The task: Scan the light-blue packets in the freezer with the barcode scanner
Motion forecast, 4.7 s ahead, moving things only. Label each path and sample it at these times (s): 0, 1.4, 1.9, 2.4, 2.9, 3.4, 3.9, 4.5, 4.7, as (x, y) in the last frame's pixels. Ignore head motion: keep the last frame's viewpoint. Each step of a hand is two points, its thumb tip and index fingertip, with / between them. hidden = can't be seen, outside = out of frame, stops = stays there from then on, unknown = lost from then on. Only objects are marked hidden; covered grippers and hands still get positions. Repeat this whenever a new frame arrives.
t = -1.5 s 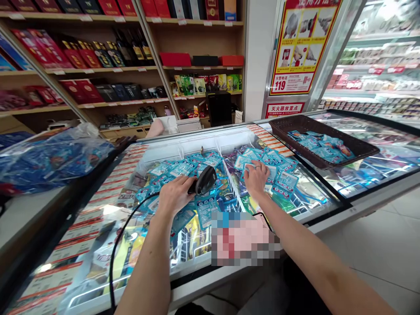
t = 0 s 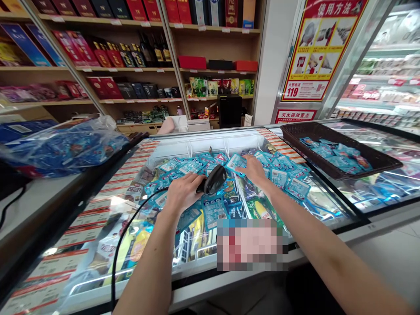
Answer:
black barcode scanner: (214, 180) (223, 181) (223, 182) (221, 180) (222, 181) (217, 176) (203, 177) stops
light-blue packet: (236, 164) (242, 167) (242, 167) (242, 167) (254, 162) (257, 165) hidden hidden hidden
left hand: (201, 188)/(205, 179) (211, 188)/(214, 180) (210, 188)/(214, 180) (210, 188)/(213, 179) (211, 188)/(214, 179) (206, 185)/(208, 176) (193, 187)/(195, 177) stops
right hand: (237, 168)/(241, 158) (247, 167)/(253, 173) (247, 167)/(254, 173) (247, 167)/(251, 173) (258, 164)/(261, 159) (261, 165)/(265, 160) (239, 179)/(237, 180) (223, 213)/(219, 198) (224, 204)/(226, 195)

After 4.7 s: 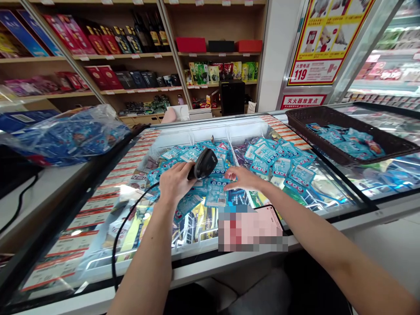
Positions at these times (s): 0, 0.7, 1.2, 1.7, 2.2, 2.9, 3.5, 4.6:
black barcode scanner: (203, 165) (219, 171) (225, 175) (226, 175) (221, 171) (215, 168) (214, 167) (219, 170)
light-blue packet: (217, 194) (246, 149) (245, 150) (244, 150) (260, 148) (266, 152) (270, 152) (270, 152)
left hand: (195, 175)/(196, 165) (207, 178)/(210, 169) (213, 181)/(216, 173) (214, 182)/(217, 174) (209, 179)/(212, 170) (205, 177)/(206, 167) (204, 176)/(204, 167) (207, 176)/(209, 168)
right hand: (225, 190)/(226, 181) (251, 151)/(251, 151) (251, 151)/(250, 148) (250, 151)/(249, 149) (269, 145)/(271, 138) (261, 152)/(266, 146) (235, 176)/(228, 169) (245, 158)/(245, 143)

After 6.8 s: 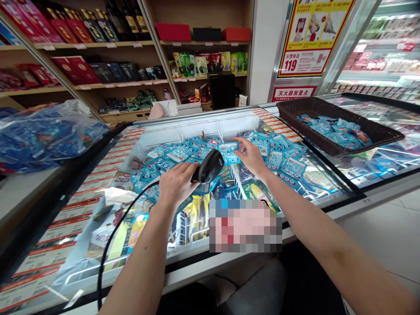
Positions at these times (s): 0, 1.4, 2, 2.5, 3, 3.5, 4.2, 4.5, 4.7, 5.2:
black barcode scanner: (210, 167) (199, 160) (191, 157) (193, 157) (195, 158) (194, 158) (201, 162) (204, 162) (204, 163) (207, 165)
light-blue packet: (230, 153) (239, 153) (244, 145) (244, 145) (244, 145) (244, 145) hidden hidden hidden hidden
light-blue packet: hidden hidden (209, 168) (209, 168) (213, 167) (219, 161) (227, 151) stops
left hand: (197, 176)/(200, 167) (191, 172)/(189, 164) (187, 170)/(181, 162) (187, 170)/(183, 164) (189, 170)/(185, 163) (188, 170)/(185, 163) (193, 173)/(191, 165) (194, 174)/(193, 165) (194, 174)/(194, 165) (196, 175)/(197, 165)
right hand: (236, 151)/(232, 140) (235, 157)/(234, 155) (223, 170)/(216, 160) (224, 171)/(223, 163) (225, 168)/(225, 164) (229, 155)/(229, 156) (236, 147)/(234, 141) stops

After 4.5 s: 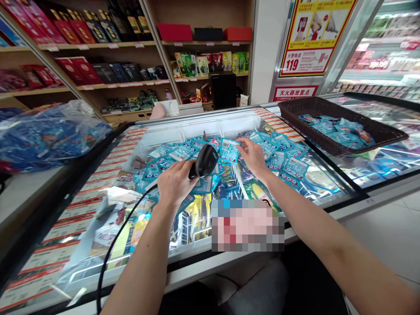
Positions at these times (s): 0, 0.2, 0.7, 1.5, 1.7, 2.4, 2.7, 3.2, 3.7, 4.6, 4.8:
light-blue packet: (229, 151) (229, 151) (229, 151) (229, 151) (229, 151) (237, 152) (239, 152) hidden hidden hidden hidden
light-blue packet: hidden hidden hidden hidden hidden hidden hidden hidden (217, 166) (223, 165) (225, 163)
right hand: (238, 146)/(235, 142) (238, 146)/(235, 142) (237, 146)/(235, 143) (237, 146)/(234, 143) (237, 146)/(234, 143) (248, 146)/(244, 146) (236, 154)/(246, 148) (234, 156)/(232, 151) (226, 176)/(225, 170) (227, 165)/(227, 164) (230, 160)/(229, 158)

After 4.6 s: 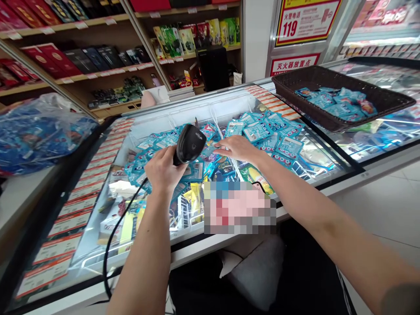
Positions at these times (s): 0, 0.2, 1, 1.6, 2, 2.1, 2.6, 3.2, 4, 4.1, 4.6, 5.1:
black barcode scanner: (190, 144) (191, 149) (198, 151) (198, 152) (198, 151) (198, 151) (193, 150) (188, 149) (171, 146) (174, 146) (177, 147) (178, 146)
light-blue packet: (210, 151) (212, 148) (215, 138) (214, 139) (214, 139) (214, 139) (224, 137) (229, 137) (228, 131) stops
light-blue packet: hidden hidden hidden hidden hidden hidden hidden hidden (180, 169) (180, 169) (192, 167) (209, 149)
left hand: (184, 158)/(179, 148) (183, 162)/(180, 152) (187, 164)/(187, 155) (187, 165)/(186, 155) (187, 165)/(186, 155) (187, 165)/(186, 154) (184, 164)/(182, 153) (180, 162)/(177, 153) (171, 160)/(163, 153) (173, 160)/(165, 154) stops
right hand: (215, 151)/(216, 149) (217, 145)/(217, 143) (223, 135)/(222, 128) (223, 135)/(222, 130) (222, 135)/(222, 130) (222, 135)/(222, 130) (234, 132)/(231, 130) (227, 144)/(231, 136) (208, 171)/(196, 170) (207, 178)/(196, 177) (210, 167)/(208, 155) (212, 155)/(212, 136)

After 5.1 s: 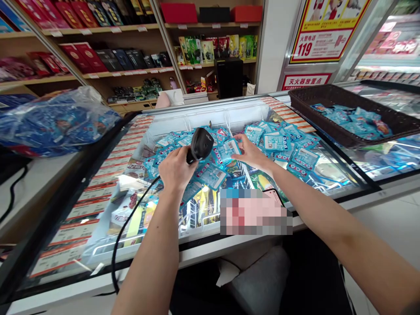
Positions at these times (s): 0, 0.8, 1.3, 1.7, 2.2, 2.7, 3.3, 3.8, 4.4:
black barcode scanner: (201, 145) (215, 152) (217, 152) (212, 150) (210, 149) (205, 146) (203, 145) (203, 145) (211, 151)
light-blue packet: (228, 151) (236, 139) (235, 139) (242, 140) (243, 143) (244, 142) (245, 141) (245, 141) hidden
light-blue packet: (211, 176) (211, 176) (211, 176) (211, 176) (211, 176) (211, 176) (219, 176) (229, 168) (239, 142)
left hand: (196, 159)/(191, 151) (207, 163)/(205, 153) (207, 163)/(206, 154) (205, 162)/(203, 152) (202, 161)/(200, 152) (198, 160)/(196, 151) (196, 160)/(193, 150) (197, 159)/(193, 151) (203, 161)/(201, 153)
right hand: (232, 157)/(233, 139) (239, 140)/(241, 135) (239, 140)/(241, 135) (248, 141)/(248, 134) (236, 152)/(236, 151) (233, 157)/(229, 151) (232, 177)/(229, 175) (230, 177)/(221, 156) (245, 136)/(251, 134)

